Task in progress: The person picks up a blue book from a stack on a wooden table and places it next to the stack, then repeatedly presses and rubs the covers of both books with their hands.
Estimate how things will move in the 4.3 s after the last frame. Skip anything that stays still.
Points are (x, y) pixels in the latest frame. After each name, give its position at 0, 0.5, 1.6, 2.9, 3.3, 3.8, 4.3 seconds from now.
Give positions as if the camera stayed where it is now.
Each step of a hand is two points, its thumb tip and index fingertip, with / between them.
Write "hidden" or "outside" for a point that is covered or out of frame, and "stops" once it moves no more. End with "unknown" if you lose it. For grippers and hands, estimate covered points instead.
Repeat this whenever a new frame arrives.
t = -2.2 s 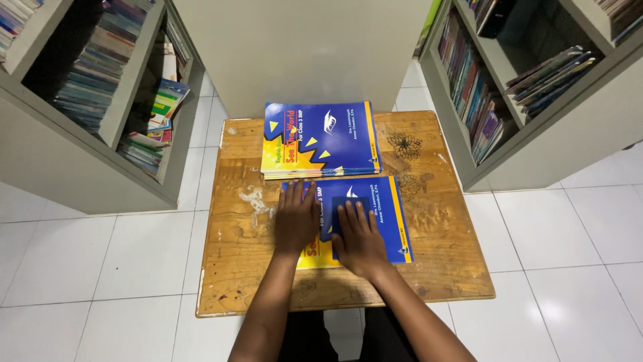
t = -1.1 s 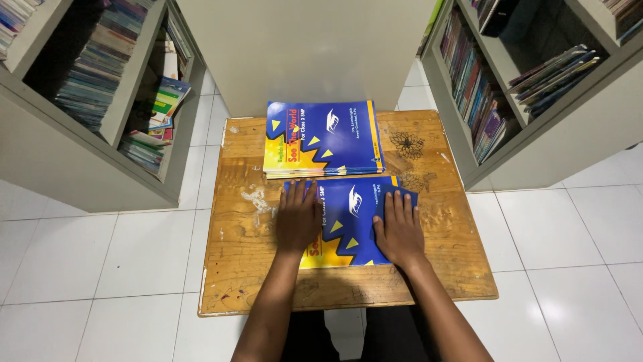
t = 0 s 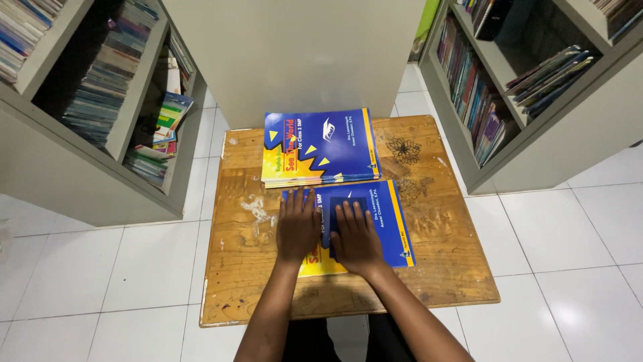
dark blue cloth: (350, 220) (375, 202) (391, 233) (368, 202) (390, 203) (394, 225) (375, 243)
right hand: (331, 235)/(337, 207) (350, 208)/(361, 186) (367, 244)/(379, 220) (345, 211)/(354, 187) (367, 207)/(379, 186) (371, 232)/(382, 209) (354, 251)/(364, 223)

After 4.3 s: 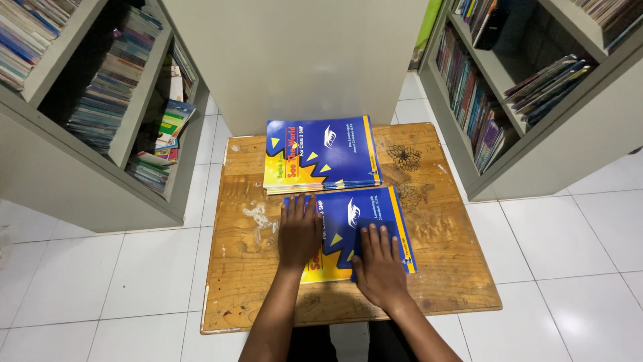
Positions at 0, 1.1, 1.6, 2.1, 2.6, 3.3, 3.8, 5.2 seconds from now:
dark blue cloth: (376, 248) (369, 209) (388, 210) (390, 230) (370, 243) (362, 213) (387, 210) (356, 243)
right hand: (354, 257)/(364, 228) (339, 219)/(358, 192) (357, 220)/(379, 196) (358, 241)/(380, 215) (342, 257)/(358, 227) (338, 217)/(351, 196) (362, 216)/(378, 196) (333, 262)/(344, 229)

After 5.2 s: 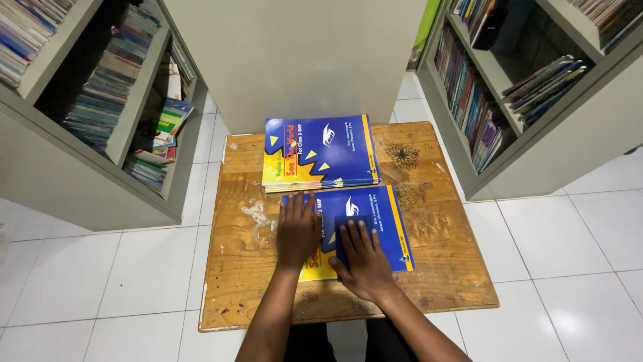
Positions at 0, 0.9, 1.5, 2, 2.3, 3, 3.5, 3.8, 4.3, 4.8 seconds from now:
dark blue cloth: (355, 241) (344, 213) (343, 217) (334, 218) (333, 219) (330, 218) (301, 217) (300, 227) (325, 254) (335, 228)
left hand: (317, 213)/(313, 193) (319, 214)/(314, 196) (334, 222)/(322, 199) (316, 221)/(319, 206) (331, 222)/(334, 211) (354, 217)/(342, 193) (328, 216)/(314, 193) (328, 230)/(310, 205) (350, 258)/(336, 230) (356, 228)/(348, 204)
right hand: (332, 261)/(343, 228) (325, 219)/(332, 195) (361, 199)/(354, 192) (365, 207)/(361, 196) (364, 206)/(362, 194) (359, 206)/(364, 190) (356, 207)/(367, 188) (357, 207)/(367, 187) (357, 206)/(368, 187) (362, 205)/(365, 188)

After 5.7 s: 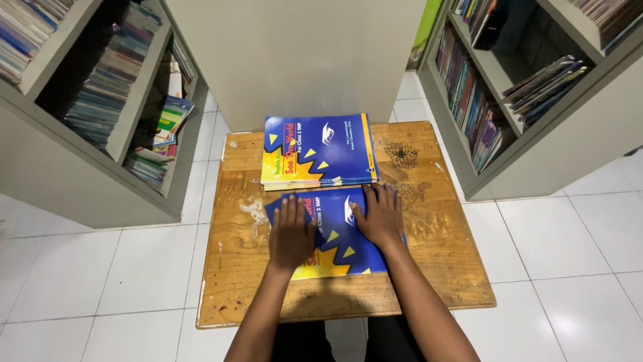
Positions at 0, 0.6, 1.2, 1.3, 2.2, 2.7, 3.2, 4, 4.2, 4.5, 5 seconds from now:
dark blue cloth: (293, 223) (314, 247) (326, 226) (323, 221) (296, 228) (314, 245) (329, 234) (296, 224) (299, 237) (314, 247) (325, 232)
left hand: (317, 221)/(301, 200) (340, 251)/(326, 223) (351, 226)/(340, 200) (349, 222)/(337, 197) (322, 230)/(307, 206) (340, 252)/(327, 225) (353, 236)/(342, 209) (321, 225)/(304, 202) (325, 237)/(309, 212) (339, 251)/(325, 224) (351, 233)/(339, 207)

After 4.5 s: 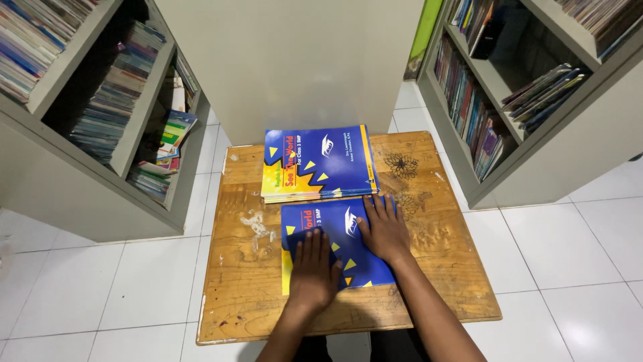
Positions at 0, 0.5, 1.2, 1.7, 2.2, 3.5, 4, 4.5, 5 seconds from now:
dark blue cloth: (314, 258) (326, 242) (294, 245) (305, 262) (330, 249) (295, 241) (300, 249) (301, 231) (292, 231)
left hand: (339, 262)/(325, 235) (352, 243)/(339, 217) (320, 245)/(302, 223) (330, 264)/(315, 236) (357, 254)/(344, 225) (321, 241)/(303, 218) (329, 250)/(311, 226) (328, 234)/(312, 208) (317, 229)/(300, 207)

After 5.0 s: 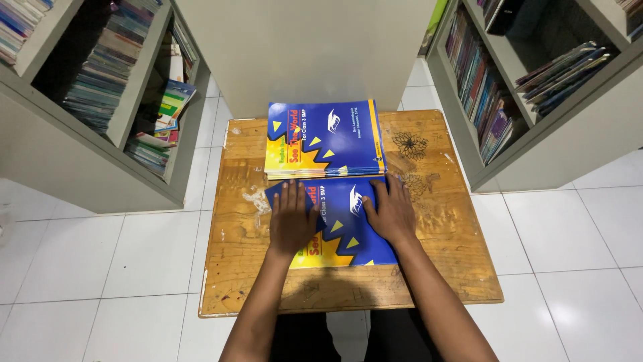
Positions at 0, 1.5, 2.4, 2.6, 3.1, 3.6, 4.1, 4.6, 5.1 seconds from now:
dark blue cloth: (293, 209) (305, 206) (319, 235) (330, 229) (320, 206) (298, 208) (310, 230) (330, 223) (311, 206)
left hand: (319, 208)/(302, 185) (332, 205)/(317, 181) (347, 237)/(330, 210) (354, 231)/(340, 205) (344, 206)/(331, 183) (324, 206)/(307, 184) (337, 234)/(321, 206) (354, 224)/(343, 198) (335, 203)/(323, 180)

